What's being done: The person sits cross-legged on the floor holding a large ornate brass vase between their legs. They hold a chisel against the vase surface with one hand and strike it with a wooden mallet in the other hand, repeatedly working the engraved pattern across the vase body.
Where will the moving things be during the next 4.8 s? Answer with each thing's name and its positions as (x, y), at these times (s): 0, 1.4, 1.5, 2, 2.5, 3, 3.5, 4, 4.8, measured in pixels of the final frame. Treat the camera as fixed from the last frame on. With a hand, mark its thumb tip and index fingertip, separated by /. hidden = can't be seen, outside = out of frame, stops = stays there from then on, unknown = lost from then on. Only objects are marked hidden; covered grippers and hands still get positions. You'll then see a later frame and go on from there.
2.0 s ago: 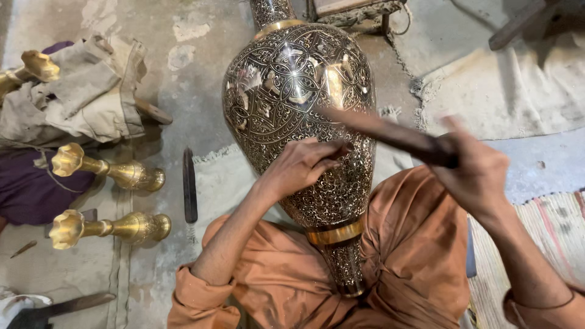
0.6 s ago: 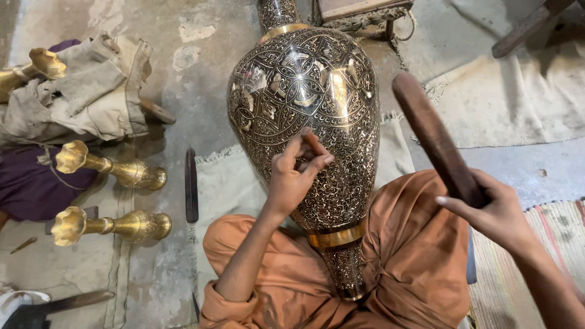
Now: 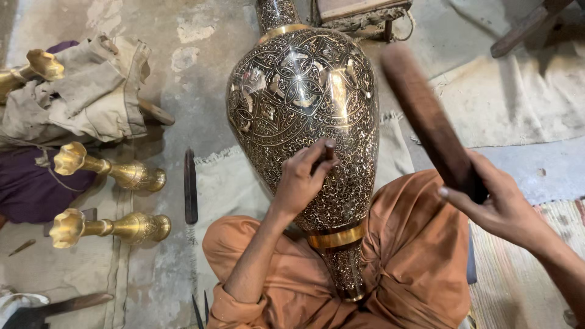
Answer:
flat wooden mallet stick: (433, 126) (405, 124) (421, 120) (402, 123) (349, 99) (358, 102) (353, 126) (398, 101) (394, 68)
small engraving chisel: (328, 150) (327, 150) (327, 150) (310, 154) (310, 156) (311, 158) (312, 158) (312, 155) (314, 150)
left hand: (333, 160)/(336, 140) (329, 161)/(332, 144) (330, 160)/(333, 145) (326, 151)/(324, 146) (324, 154)/(320, 149) (325, 154)/(325, 157) (325, 154)/(323, 152) (325, 153)/(325, 151) (326, 155)/(324, 146)
right hand: (444, 195)/(449, 150) (456, 148)/(455, 105) (449, 151)/(443, 113) (482, 134)/(447, 102) (443, 123)/(422, 88) (430, 129)/(417, 72) (437, 117)/(384, 99) (425, 130)/(406, 88) (418, 113)/(434, 53)

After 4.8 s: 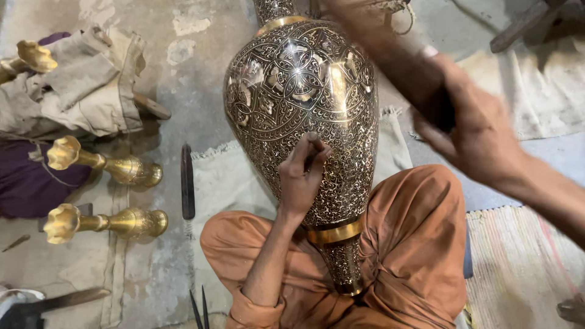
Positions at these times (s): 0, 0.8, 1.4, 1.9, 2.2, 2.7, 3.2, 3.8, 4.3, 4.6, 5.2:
flat wooden mallet stick: (395, 62) (346, 113) (356, 113) (373, 59) (395, 107) (415, 112) (468, 56) (443, 82) (408, 109) (403, 103) (416, 107)
small engraving chisel: (313, 145) (313, 143) (314, 140) (317, 138) (306, 133) (332, 131) (326, 129) (327, 126) (330, 126) (332, 127) (336, 130)
left hand: (324, 150)/(322, 141) (324, 149)/(322, 145) (322, 149)/(321, 146) (322, 150)/(322, 134) (315, 139)/(310, 124) (334, 142)/(337, 121) (332, 140)/(332, 121) (331, 141)/(329, 117) (333, 141)/(335, 121) (335, 142)/(334, 116) (333, 145)/(338, 121)
right hand: (418, 108)/(435, 46) (428, 111)/(402, 90) (438, 111)/(398, 87) (431, 127)/(415, 89) (459, 136)/(456, 93) (462, 150)/(465, 107) (455, 114)/(457, 97) (431, 111)/(463, 52) (421, 139)/(411, 102) (429, 138)/(434, 82) (437, 141)/(447, 90)

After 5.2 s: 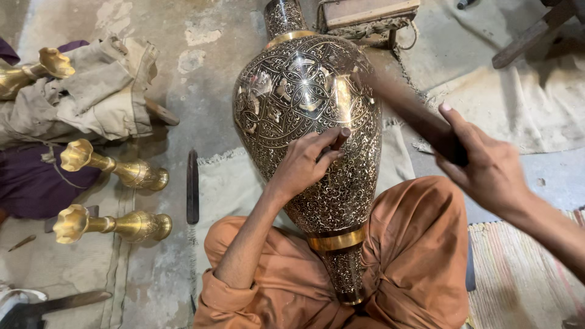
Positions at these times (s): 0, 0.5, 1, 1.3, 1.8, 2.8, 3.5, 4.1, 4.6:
flat wooden mallet stick: (419, 119) (386, 131) (390, 120) (408, 103) (401, 51) (385, 82) (407, 95) (408, 91) (407, 50)
small engraving chisel: (340, 140) (339, 143) (327, 133) (327, 133) (325, 134) (322, 135) (325, 134) stops
left hand: (337, 154)/(342, 131) (338, 154)/(342, 142) (335, 146)/(332, 127) (332, 145)/(332, 127) (330, 148)/(327, 127) (329, 144)/(328, 132) (332, 145)/(329, 123) stops
right hand: (440, 153)/(450, 103) (451, 153)/(426, 121) (449, 136)/(430, 109) (438, 134)/(430, 97) (419, 111)/(434, 62) (419, 115)/(429, 48) (410, 117)/(403, 91) (403, 122)/(402, 78) (407, 120)/(422, 83)

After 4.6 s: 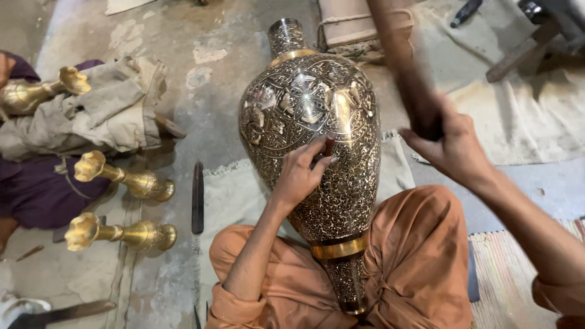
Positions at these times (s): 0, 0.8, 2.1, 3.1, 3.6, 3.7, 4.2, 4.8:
flat wooden mallet stick: (404, 66) (355, 131) (362, 134) (389, 163) (384, 164) (404, 154) (481, 118) (503, 108)
small engraving chisel: (329, 145) (322, 154) (325, 153) (333, 169) (330, 169) (331, 166) (333, 164) (337, 164)
left hand: (333, 157)/(332, 136) (329, 158)/(332, 149) (330, 161)/(329, 154) (335, 181)/(340, 164) (335, 174)/(338, 167) (333, 177)/(340, 162) (332, 176)/(341, 158) (336, 179)/(347, 160)
right hand: (406, 131)/(419, 96) (415, 137)/(394, 107) (421, 151)/(399, 119) (427, 186)/(431, 167) (435, 170)/(434, 153) (433, 174)/(446, 143) (423, 157)/(449, 129) (435, 152)/(459, 128)

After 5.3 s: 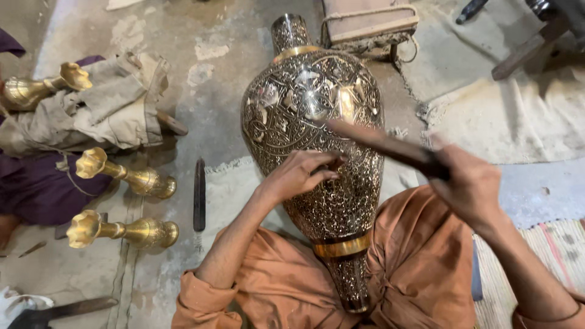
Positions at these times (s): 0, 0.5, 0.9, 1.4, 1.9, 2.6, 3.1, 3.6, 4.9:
flat wooden mallet stick: (393, 148) (390, 143) (414, 142) (501, 80) (394, 135) (382, 149) (406, 134) (381, 140) (390, 141)
left hand: (341, 172)/(352, 159) (338, 171)/(345, 150) (335, 170)/(343, 148) (339, 170)/(348, 147) (338, 169)/(347, 146) (339, 167)/(347, 157) (337, 168)/(344, 147) (338, 167)/(342, 150) (341, 167)/(346, 141)
right hand: (422, 169)/(426, 140) (440, 164)/(430, 136) (423, 164)/(425, 137) (430, 147)/(456, 116) (426, 151)/(435, 120) (430, 168)/(421, 139) (441, 148)/(443, 119) (415, 160)/(415, 125) (439, 159)/(429, 135)

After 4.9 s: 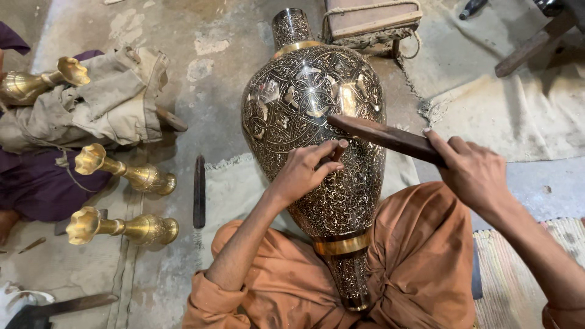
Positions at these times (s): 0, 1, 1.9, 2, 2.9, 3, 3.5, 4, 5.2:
flat wooden mallet stick: (391, 139) (383, 140) (378, 141) (425, 124) (423, 127) (477, 85) (417, 103) (405, 143) (435, 188)
small engraving chisel: (339, 150) (339, 152) (339, 153) (342, 149) (343, 150) (344, 150) (343, 149) (314, 147) (286, 186)
left hand: (342, 164)/(348, 138) (339, 163)/(341, 151) (339, 164)/(342, 155) (340, 163)/(345, 141) (342, 163)/(347, 143) (340, 164)/(348, 144) (341, 162)/(350, 141) (326, 155)/(326, 142) (296, 196)/(292, 180)
right hand: (441, 157)/(431, 132) (430, 155)/(423, 128) (427, 155)/(423, 130) (422, 148)/(447, 108) (420, 151)/(445, 111) (420, 144)/(435, 137) (419, 157)/(440, 116) (421, 184)/(435, 151) (415, 227)/(425, 224)

